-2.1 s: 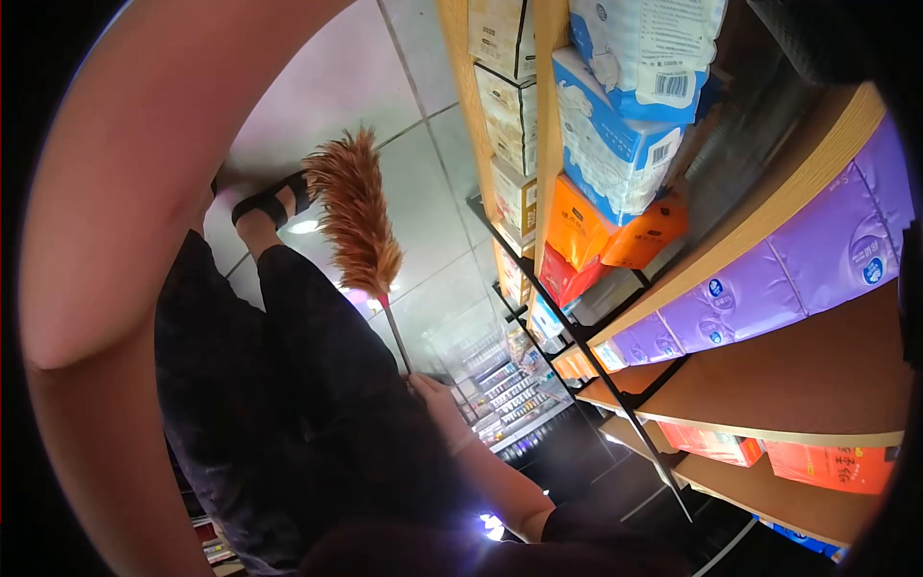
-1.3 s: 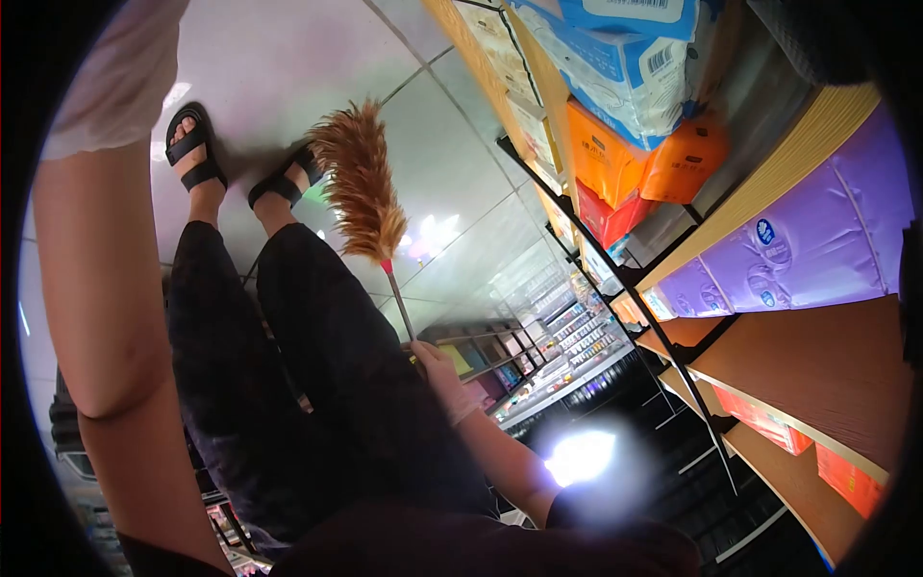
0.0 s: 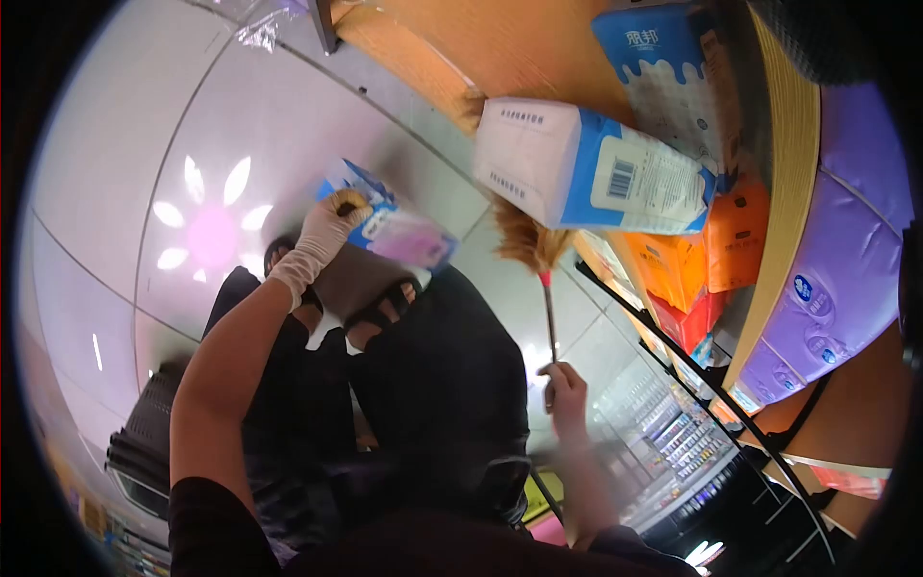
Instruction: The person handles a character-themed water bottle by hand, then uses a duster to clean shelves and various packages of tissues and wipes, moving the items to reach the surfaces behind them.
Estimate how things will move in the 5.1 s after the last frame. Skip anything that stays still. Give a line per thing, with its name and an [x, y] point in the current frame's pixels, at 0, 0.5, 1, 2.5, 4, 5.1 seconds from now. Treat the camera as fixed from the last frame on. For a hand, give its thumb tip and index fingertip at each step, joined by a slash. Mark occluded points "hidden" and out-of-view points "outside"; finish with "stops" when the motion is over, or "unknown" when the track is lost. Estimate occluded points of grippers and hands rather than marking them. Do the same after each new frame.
feather duster with pink handle: [531, 235] [437, 192] [450, 176] stops
blue and white tissue pack: [594, 167] [594, 167] [605, 141] [549, 64] [532, 3] outside
blue and white tissue pack: [666, 84] [666, 84] [666, 84] [666, 84] [658, 87] [654, 129]
left hand: [367, 209]/[364, 208] [383, 155]/[362, 144] [545, 191]/[609, 103] [509, 115]/[656, 53] [507, 38]/outside outside
right hand: [552, 367]/[543, 375] [512, 290]/[516, 287] [550, 260]/[554, 250] [590, 173]/[585, 149] [722, 117]/[735, 90] [701, 193]/[709, 177]

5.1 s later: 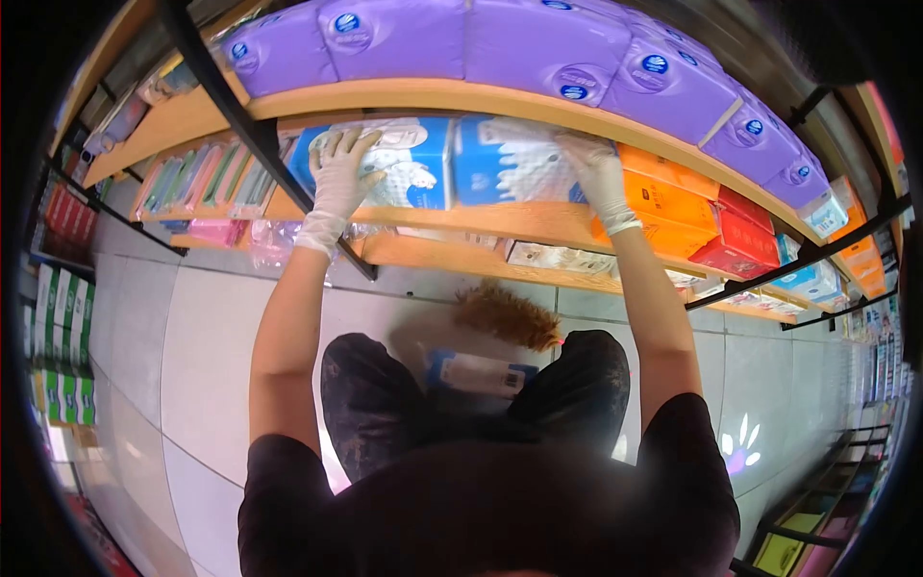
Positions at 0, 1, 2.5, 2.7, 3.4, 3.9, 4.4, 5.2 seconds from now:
feather duster with pink handle: [512, 317] [512, 317] [512, 317] [512, 317] [568, 328] [751, 251] [655, 192] [708, 220]
blue and white tissue pack: [372, 164] [397, 152] stops
blue and white tissue pack: [526, 162] [532, 181] [542, 194] stops
orange tissue pack: [666, 213] [634, 218] [647, 204] stops
left hand: [376, 177]/[375, 135] [511, 183]/[510, 130] [619, 145]/[618, 124] [630, 148]/[625, 132] [654, 171]/[657, 138] [643, 193]/[652, 152] [656, 202]/[652, 168] [649, 173]/[638, 141]
right hand: [564, 154]/[557, 143] [677, 156]/[679, 156] [668, 218]/[682, 201] [666, 276]/[669, 270] [619, 391]/[620, 392] [736, 362]/[735, 351] [714, 300]/[714, 270] [722, 331]/[728, 305]

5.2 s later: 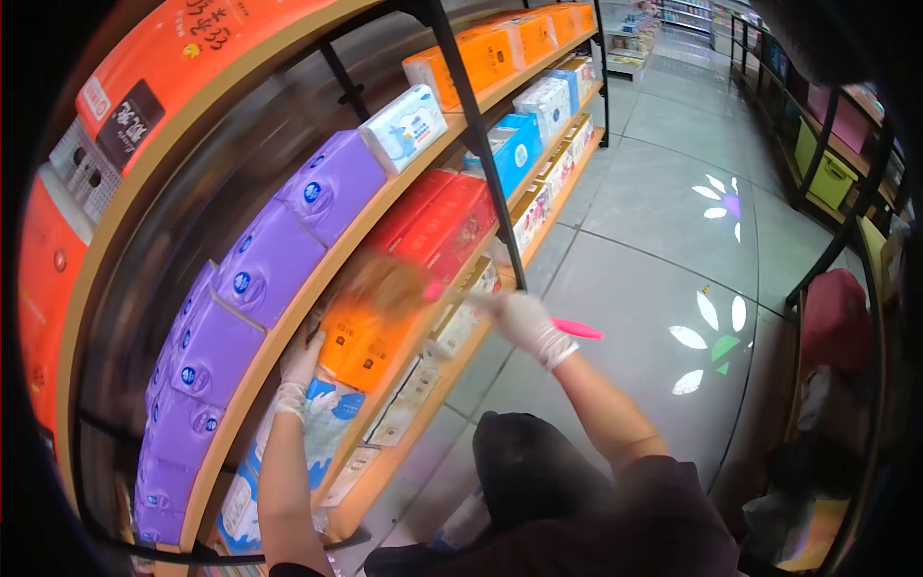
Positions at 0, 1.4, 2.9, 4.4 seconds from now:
feather duster with pink handle: [387, 283] [390, 332] [473, 360] [361, 460]
left hand: [323, 333]/[305, 318] [320, 347]/[303, 329] [336, 415]/[335, 402] [327, 502]/[319, 504]
right hand: [497, 312]/[472, 295] [506, 348]/[493, 336] [546, 386]/[547, 389] [396, 424]/[401, 415]

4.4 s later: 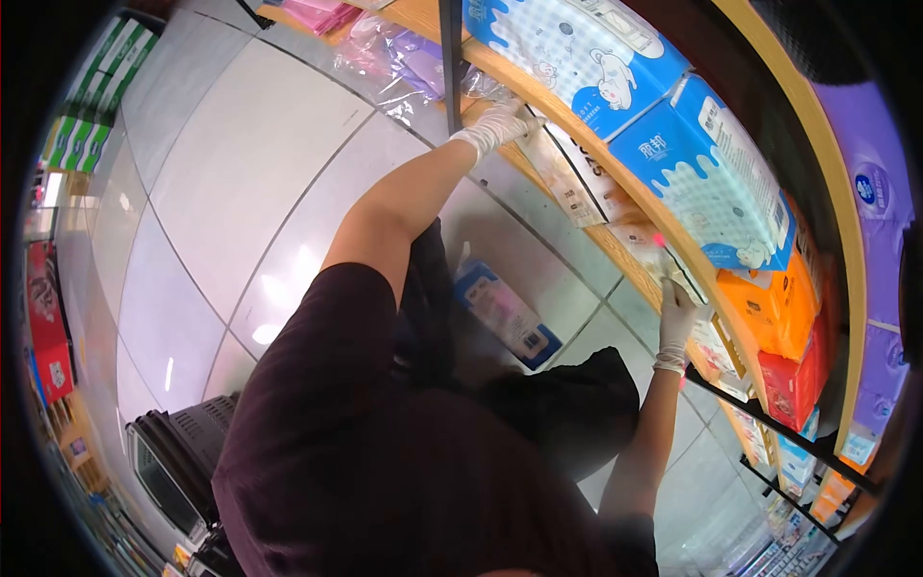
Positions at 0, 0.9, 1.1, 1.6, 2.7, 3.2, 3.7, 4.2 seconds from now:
feather duster with pink handle: [642, 234] [696, 320] [631, 244] [677, 319] [649, 362] [611, 291] [550, 239] [549, 198]
left hand: [543, 124]/[528, 102] [533, 113]/[516, 102] [601, 162]/[587, 151] [632, 239]/[635, 212] [626, 229]/[621, 210] [595, 213]/[588, 204] [495, 139]/[486, 135] [502, 126]/[494, 123]
right hand: [667, 284]/[669, 283] [683, 347]/[676, 343] [662, 343]/[659, 342] [656, 399]/[654, 396] [589, 419]/[582, 414] [619, 390]/[610, 386] [627, 324]/[629, 325] [621, 274]/[627, 281]

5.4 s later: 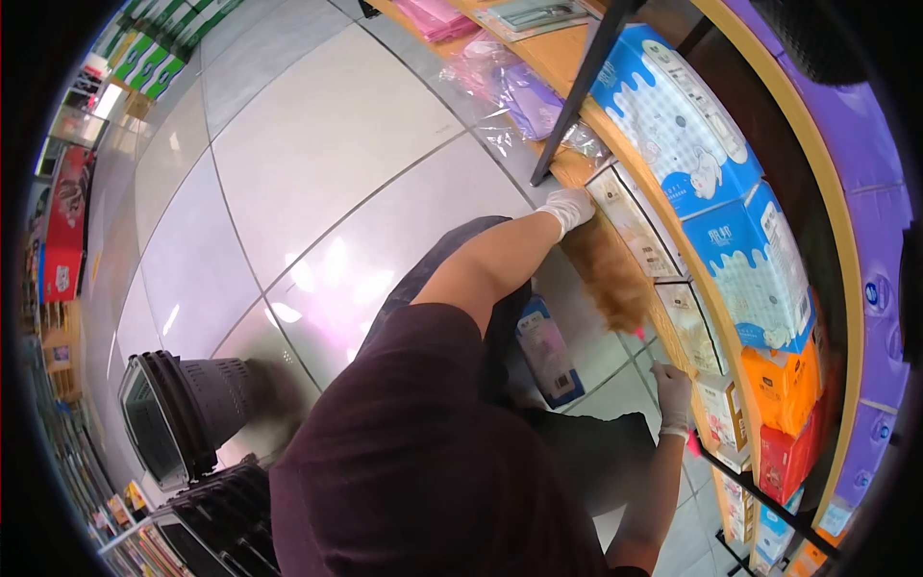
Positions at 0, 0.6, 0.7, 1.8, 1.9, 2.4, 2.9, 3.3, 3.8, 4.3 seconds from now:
feather duster with pink handle: [613, 274] [619, 303] [609, 285] [612, 274] [613, 278] [615, 299] [735, 424] outside outside hidden
blue and white tissue pack: [548, 351] [548, 351] [552, 369] [576, 342] [572, 354] [582, 370] [603, 473] [676, 576] outside hidden
left hand: [588, 203]/[581, 203] [518, 345]/[572, 335] [520, 349]/[564, 337] [558, 337]/[553, 318] [575, 335]/[555, 320] [585, 340]/[568, 352] [647, 452]/[606, 459] [709, 574]/[668, 573] unknown
right hand: [656, 366]/[656, 371] [662, 372]/[662, 387] [662, 370]/[663, 374] [647, 342]/[644, 343] [635, 341]/[632, 343] [636, 351]/[629, 350] [677, 525]/[657, 517] outside outside unknown

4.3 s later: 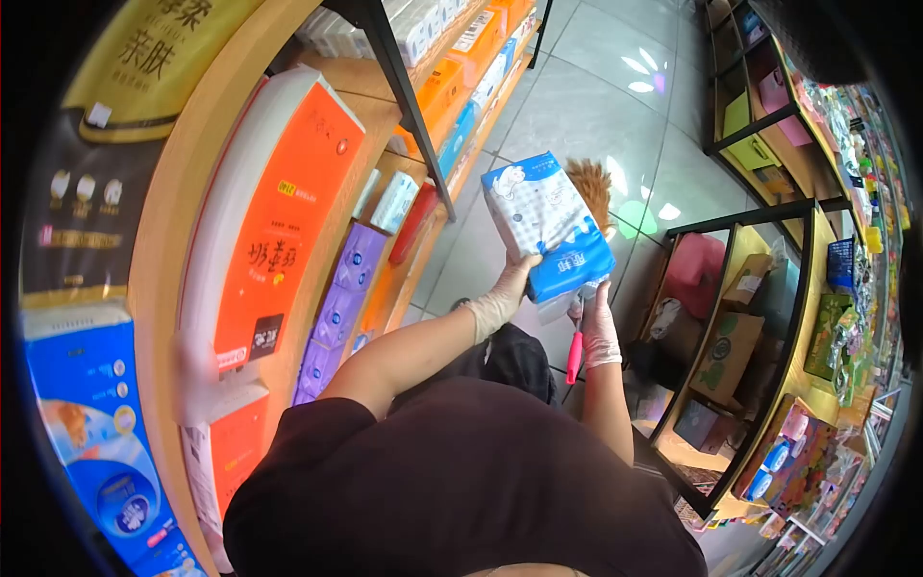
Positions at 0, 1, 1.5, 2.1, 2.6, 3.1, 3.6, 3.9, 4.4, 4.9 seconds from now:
feather duster with pink handle: [588, 195] [590, 231] [548, 209] [599, 233] [657, 248] [661, 168] [642, 122] [641, 98] [646, 104] [668, 137]
blue and white tissue pack: [547, 228] [555, 266] [499, 260] [543, 269] [598, 277] [611, 192] [608, 160] [624, 154] [629, 157] [640, 175]
orange tissue pack with white handle: [437, 98] [437, 98] [437, 98] [437, 98] [437, 98] [484, 44] [529, 43] [578, 49] [585, 72] [447, 86]
small pale blue wipes pack: [366, 193] [366, 193] [378, 177] [387, 178] [369, 180] [369, 180] [369, 180] [369, 180] [369, 180] hidden
left hand: [537, 255]/[537, 248] [370, 163]/[348, 155] [394, 177]/[361, 164] [413, 203]/[367, 160] [498, 185]/[474, 141] [460, 88]/[424, 70] [492, 98]/[468, 75] [541, 110]/[534, 87] [555, 111]/[535, 86] [450, 107]/[415, 83]
right hand: [606, 277]/[581, 283] [592, 297]/[589, 293] [527, 281]/[537, 267] [563, 292]/[574, 280] [616, 295]/[630, 284] [632, 207]/[641, 200] [632, 169]/[634, 159] [647, 157]/[645, 142] [652, 155]/[648, 142] [657, 181]/[660, 170]

